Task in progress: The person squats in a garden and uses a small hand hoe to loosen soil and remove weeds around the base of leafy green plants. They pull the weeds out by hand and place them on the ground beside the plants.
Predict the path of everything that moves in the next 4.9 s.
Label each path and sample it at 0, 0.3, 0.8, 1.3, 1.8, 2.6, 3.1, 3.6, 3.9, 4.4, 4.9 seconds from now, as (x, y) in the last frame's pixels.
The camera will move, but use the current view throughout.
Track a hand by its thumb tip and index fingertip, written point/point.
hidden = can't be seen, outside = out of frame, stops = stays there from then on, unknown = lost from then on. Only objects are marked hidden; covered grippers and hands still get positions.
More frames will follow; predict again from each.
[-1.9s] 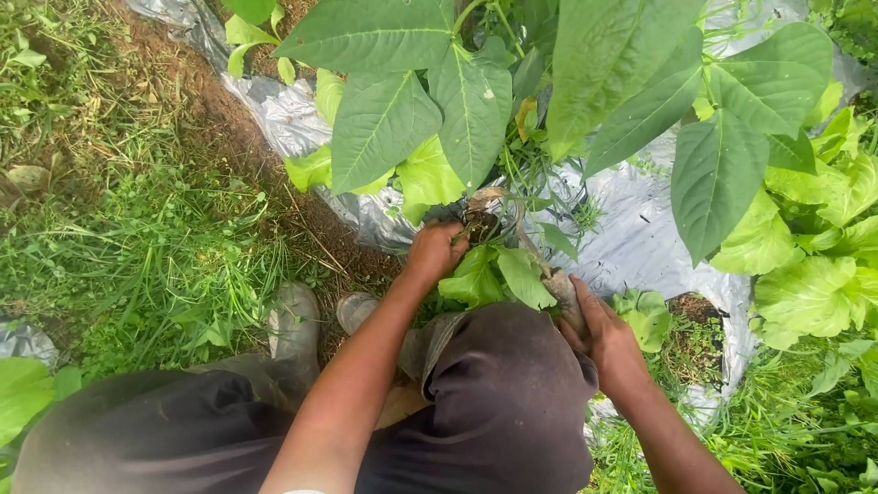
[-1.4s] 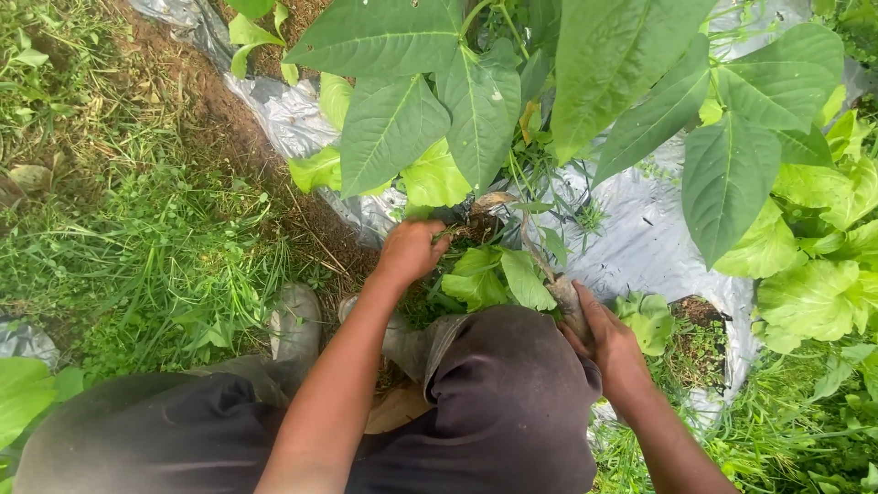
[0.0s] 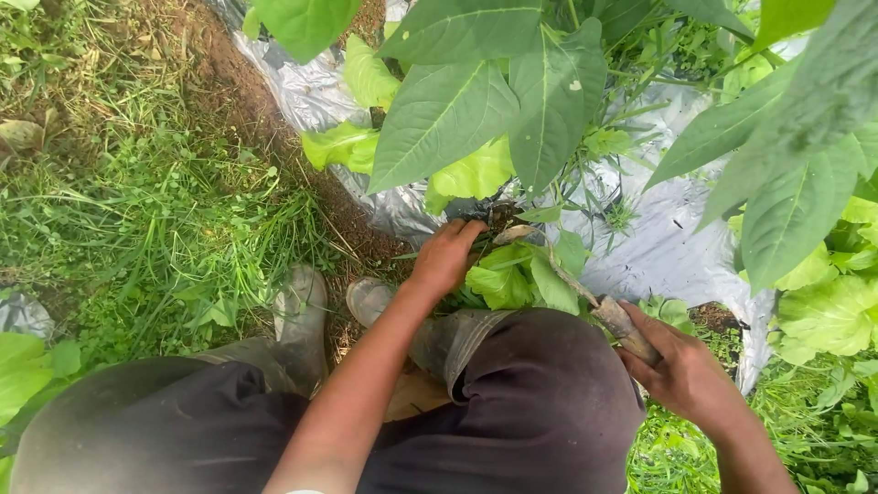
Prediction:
curved hand hoe with wooden handle: (579, 287) (584, 288) (579, 313) (593, 302) (583, 265) (567, 264) (578, 275) (585, 305) (592, 300) (587, 268) (582, 263)
left hand: (444, 260)/(483, 228) (470, 238)/(486, 225) (491, 231)/(471, 237) (500, 246)/(473, 253) (498, 231)/(478, 258) (473, 252)/(472, 253) (458, 262)/(468, 224) (472, 247)/(476, 232) (464, 261)/(474, 232) (491, 208)/(478, 242) (489, 250)/(488, 261)
right hand: (618, 368)/(624, 304) (628, 371)/(633, 309) (626, 374)/(624, 325) (630, 370)/(640, 318) (619, 340)/(628, 283) (609, 342)/(612, 283) (626, 370)/(632, 304) (631, 381)/(634, 320) (632, 376)/(643, 316) (625, 356)/(636, 290) (619, 350)/(629, 282)

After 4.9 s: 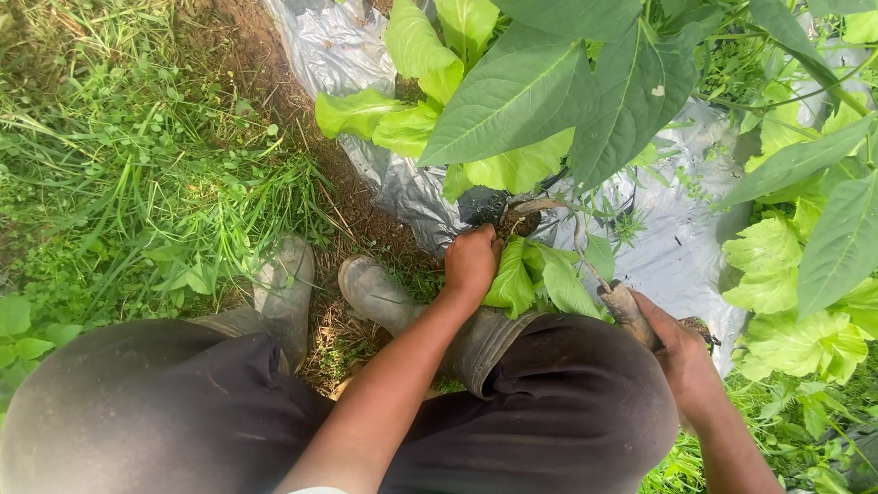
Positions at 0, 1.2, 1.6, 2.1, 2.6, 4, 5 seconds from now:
curved hand hoe with wooden handle: (591, 269) (591, 266) (592, 279) (600, 275) (590, 307) (585, 310) (583, 310)
left hand: (495, 244)/(493, 255) (470, 266)/(503, 240) (498, 229)/(483, 228) (466, 245)/(478, 227) (483, 245)/(485, 247) (475, 260)/(479, 254) (497, 230)/(486, 227)
right hand: (617, 357)/(635, 292) (618, 352)/(633, 293) (628, 375)/(637, 310) (627, 366)/(644, 306) (631, 394)/(627, 353) (628, 377)/(636, 332) (623, 380)/(636, 334)

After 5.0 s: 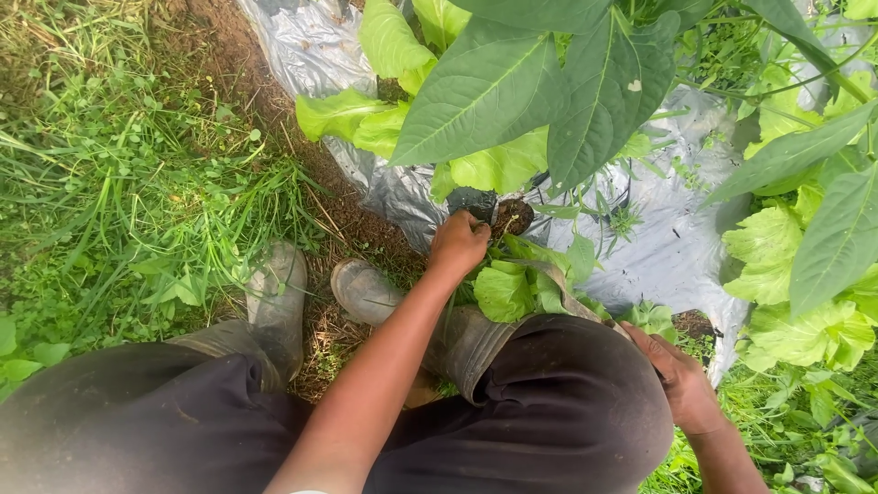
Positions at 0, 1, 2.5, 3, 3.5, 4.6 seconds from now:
curved hand hoe with wooden handle: (579, 307) (573, 275) (581, 269) (572, 272) (577, 275) (592, 276)
left hand: (488, 229)/(477, 226) (451, 244)/(468, 239) (449, 246)/(467, 239) (442, 244)/(472, 240) (481, 228)/(479, 230) (457, 245)/(478, 230)
right hand: (622, 378)/(633, 332) (597, 337)/(609, 288) (602, 342)/(613, 280) (600, 337)/(608, 283) (597, 344)/(604, 287) (616, 378)/(629, 297)

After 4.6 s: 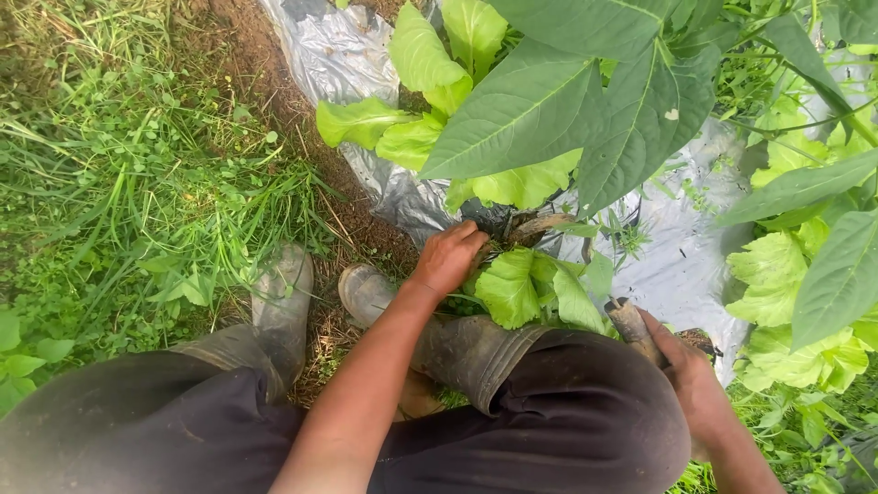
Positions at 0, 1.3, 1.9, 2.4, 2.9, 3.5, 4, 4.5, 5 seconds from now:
curved hand hoe with wooden handle: (601, 290) (587, 274) (587, 286) (600, 270) (625, 271) (653, 284) (657, 292) (659, 266) (639, 243)
left hand: (464, 253)/(486, 238) (511, 241)/(506, 233) (510, 231)/(508, 227) (447, 227)/(449, 224) (450, 244)/(460, 240) (464, 280)/(485, 247) (507, 274)/(542, 236) (553, 279)/(528, 243) (520, 262)/(540, 212)
right hand: (622, 391)/(637, 311) (610, 355)/(612, 303) (611, 358)/(604, 300) (616, 357)/(631, 296) (616, 362)/(639, 312) (619, 385)/(658, 335) (615, 387)/(652, 340) (621, 311)/(614, 301) (601, 291)/(617, 286)

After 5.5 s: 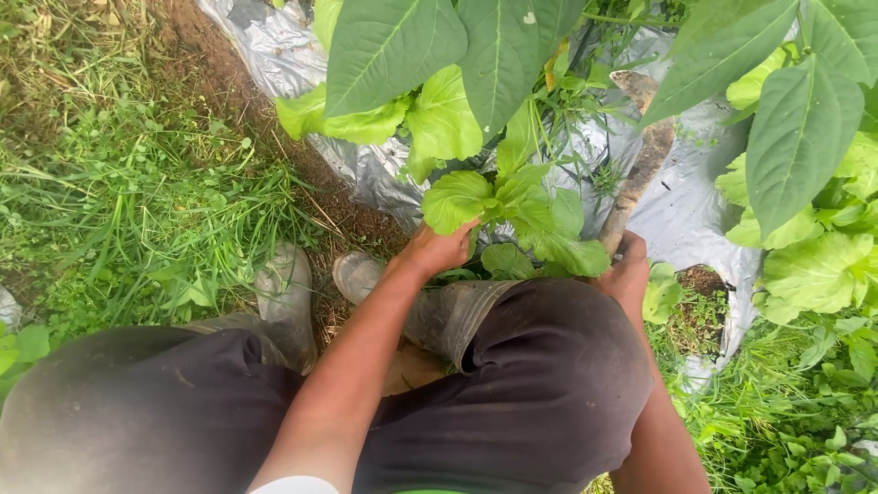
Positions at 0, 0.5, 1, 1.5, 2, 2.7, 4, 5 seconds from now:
curved hand hoe with wooden handle: (631, 189) (682, 191) (516, 175) (546, 201) (585, 190) (540, 200) (558, 204) (601, 217)
left hand: (462, 231)/(491, 205) (468, 234)/(471, 212) (467, 250)/(489, 233) (477, 235)/(486, 228) (477, 247)/(477, 228) (501, 250)/(480, 238) (458, 233)/(471, 240) (478, 225)/(465, 235)
right hand: (594, 245)/(621, 233) (638, 293)/(672, 267) (593, 238)/(582, 182) (618, 265)/(608, 223) (643, 281)/(645, 230) (609, 262)/(598, 220) (623, 274)/(620, 223) (663, 298)/(667, 247)

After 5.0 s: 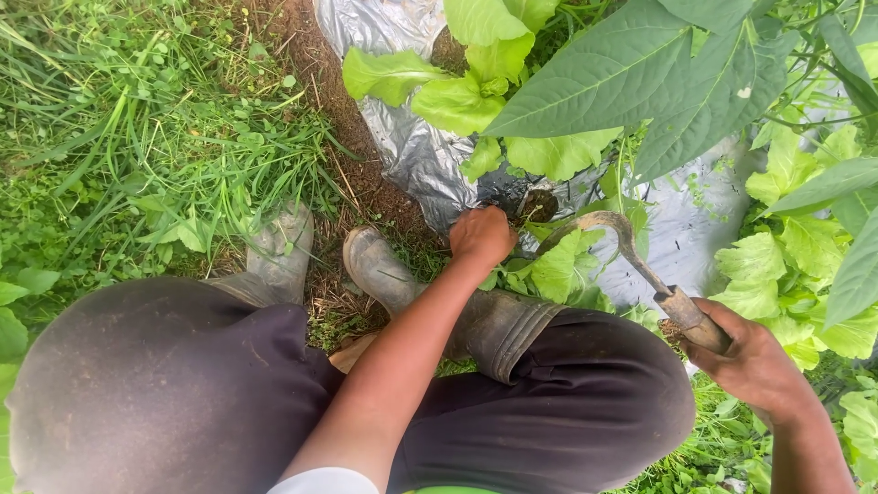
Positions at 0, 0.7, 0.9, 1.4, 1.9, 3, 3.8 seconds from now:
curved hand hoe with wooden handle: (639, 263) (636, 267) (620, 252) (595, 238) stops
left hand: (515, 238)/(500, 245) (494, 245)/(498, 229) (490, 220)/(493, 243) (474, 253)/(495, 240) (487, 256)/(501, 207) (482, 249)/(505, 197) (490, 272)/(505, 211)
right hand: (684, 352)/(691, 306) (681, 351)/(687, 305) (664, 339)/(666, 294) (636, 307)/(639, 260) (638, 303)/(641, 250) (644, 303)/(637, 246) (641, 309)/(638, 255)

